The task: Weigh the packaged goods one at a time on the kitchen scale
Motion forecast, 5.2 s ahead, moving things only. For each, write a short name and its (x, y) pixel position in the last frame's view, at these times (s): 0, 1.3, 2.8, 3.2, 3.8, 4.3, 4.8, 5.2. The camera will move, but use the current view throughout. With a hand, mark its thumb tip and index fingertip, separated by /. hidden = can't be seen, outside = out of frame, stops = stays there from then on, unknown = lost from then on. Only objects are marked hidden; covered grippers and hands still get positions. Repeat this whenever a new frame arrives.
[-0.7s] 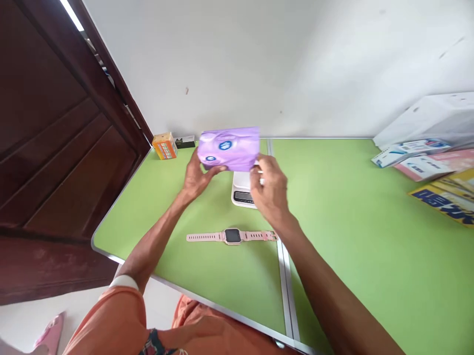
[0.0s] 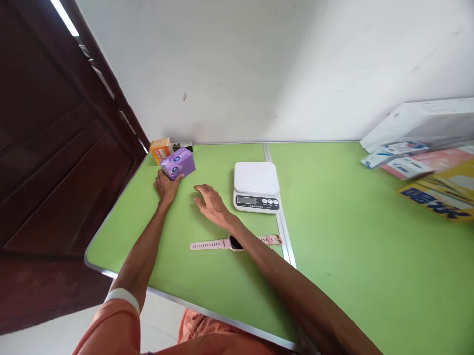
flat yellow snack box: hidden outside (256, 165) stops
left hand: (180, 175)/(167, 173) (191, 182)/(179, 168) (236, 182)/(225, 163) (237, 183)/(226, 163) stops
right hand: (194, 197)/(189, 189) outside (276, 177)/(278, 162) unknown

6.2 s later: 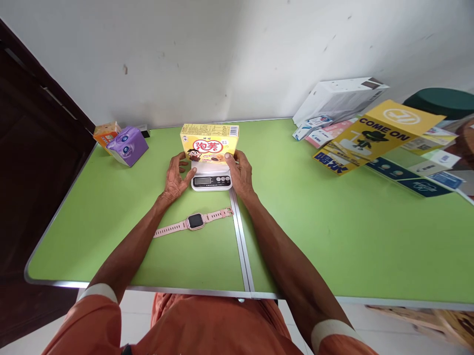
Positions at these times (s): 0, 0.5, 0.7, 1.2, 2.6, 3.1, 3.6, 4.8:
flat yellow snack box: (210, 143) (209, 145) (210, 145) (154, 162) (105, 169) stops
yellow COME ON box: (371, 138) (371, 138) (371, 138) (371, 138) (371, 138) (371, 131) (368, 125) (257, 146)
left hand: (196, 169)/(186, 154) (196, 165)/(184, 157) (195, 163)/(184, 150) (138, 178)/(132, 171) (164, 185)/(140, 162) (209, 189)/(203, 172) (207, 193)/(206, 173) (238, 185)/(222, 147)
right hand: (227, 153)/(224, 152) (223, 155)/(222, 153) (223, 157)/(225, 152) (176, 176)/(179, 164) (323, 172)/(347, 159) (333, 150)/(376, 144) (337, 131)/(388, 140) (224, 174)/(260, 160)

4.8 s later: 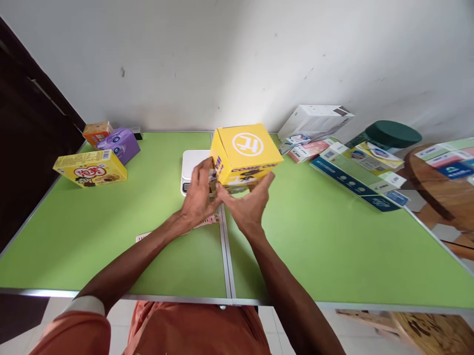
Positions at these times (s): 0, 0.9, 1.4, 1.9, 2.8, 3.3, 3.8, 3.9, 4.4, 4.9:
yellow COME ON box: (244, 158) (195, 143) (193, 144) (193, 143) (193, 143) (193, 143) (196, 145) (198, 145) (200, 145) (114, 179)
left hand: (226, 193)/(213, 155) (194, 174)/(177, 149) (182, 173)/(169, 152) (183, 173)/(175, 157) (187, 173)/(181, 163) (188, 175)/(179, 158) (195, 178)/(180, 153) (197, 178)/(180, 150) (201, 173)/(184, 143) (140, 204)/(119, 188)
right hand: (213, 181)/(247, 170) (205, 164)/(220, 150) (238, 163)/(234, 167) (235, 164)/(229, 170) (229, 166)/(227, 169) (227, 169)/(227, 169) (227, 170)/(228, 169) (228, 165)/(228, 164) (205, 158)/(205, 160) (132, 191)/(135, 180)

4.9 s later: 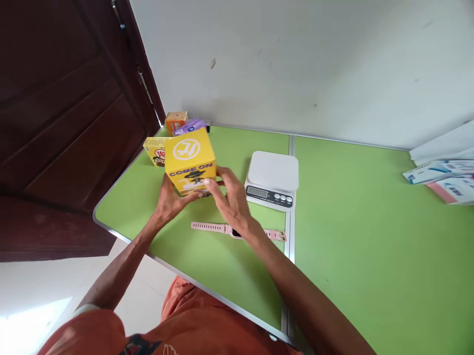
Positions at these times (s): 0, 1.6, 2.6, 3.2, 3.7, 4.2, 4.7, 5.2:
yellow COME ON box: (190, 163) (161, 147) stops
small yellow and white soap box: outside outside outside outside outside (460, 196) outside (348, 172)
pale green toothpaste box: outside outside outside outside (453, 217) stops
long blue toothpaste box: outside outside hidden outside (436, 237) stops
small white and blue toothpaste box: (437, 172) (437, 172) (471, 157) (440, 161) (387, 183) (377, 191) (384, 195) (392, 200)
pink toothpaste box: (453, 189) (453, 189) (453, 189) (453, 189) outside outside stops
left hand: (203, 192)/(185, 171) (290, 215)/(286, 191) outside/(452, 144) (422, 177)/(423, 168) (379, 201)/(383, 189) (378, 204)/(396, 175) (462, 226)/(457, 183) (335, 191)/(343, 156)
right hand: (205, 179)/(205, 167) (364, 216)/(342, 211) unknown

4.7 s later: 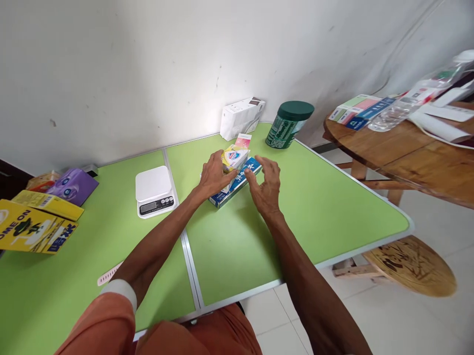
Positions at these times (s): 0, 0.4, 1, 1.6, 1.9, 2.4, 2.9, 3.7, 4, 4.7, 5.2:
small yellow and white soap box: (235, 158) (176, 172) (154, 187) (153, 187) (153, 186) (153, 186) (153, 186) (153, 187) (153, 187) (153, 187) (137, 196)
left hand: (236, 172)/(226, 153) (178, 187)/(171, 164) (157, 194)/(151, 180) (135, 192)/(134, 180) (137, 193)/(134, 181) (137, 193)/(136, 182) (139, 193)/(138, 183) (144, 193)/(140, 184) (144, 194)/(140, 184) (149, 195)/(142, 185) (137, 204)/(124, 194)
right hand: (245, 169)/(249, 159) (185, 174)/(187, 164) (158, 188)/(160, 180) (165, 184)/(170, 175) (164, 185)/(169, 177) (164, 185)/(170, 177) (163, 186)/(169, 179) (164, 187)/(168, 180) (164, 188)/(168, 181) (160, 192)/(163, 180) (145, 205)/(145, 185)

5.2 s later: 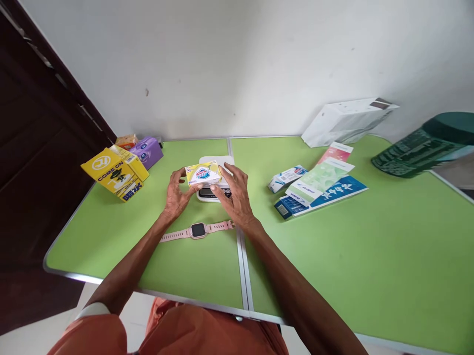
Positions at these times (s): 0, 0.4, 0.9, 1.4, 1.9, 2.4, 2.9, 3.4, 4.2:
small yellow and white soap box: (203, 176) (154, 220) (121, 217) (120, 206) stops
pale green toothpaste box: (320, 180) (320, 180) (320, 180) (320, 180) (320, 180) (316, 177) (237, 166) (218, 174) (217, 173)
left hand: (202, 183)/(189, 170) (151, 228)/(139, 215) (122, 226)/(109, 219) (108, 219)/(91, 211) (264, 219)/(256, 193) (303, 200)/(297, 177) (218, 171)/(211, 150) (200, 179)/(188, 163) (195, 178)/(190, 166)
right hand: (211, 187)/(214, 167) (171, 233)/(166, 214) (187, 218)/(186, 207) (216, 200)/(214, 190) (340, 163)/(352, 162) (337, 160)/(333, 163) (264, 165)/(264, 160) (237, 177)/(241, 168) (241, 176)/(237, 170)

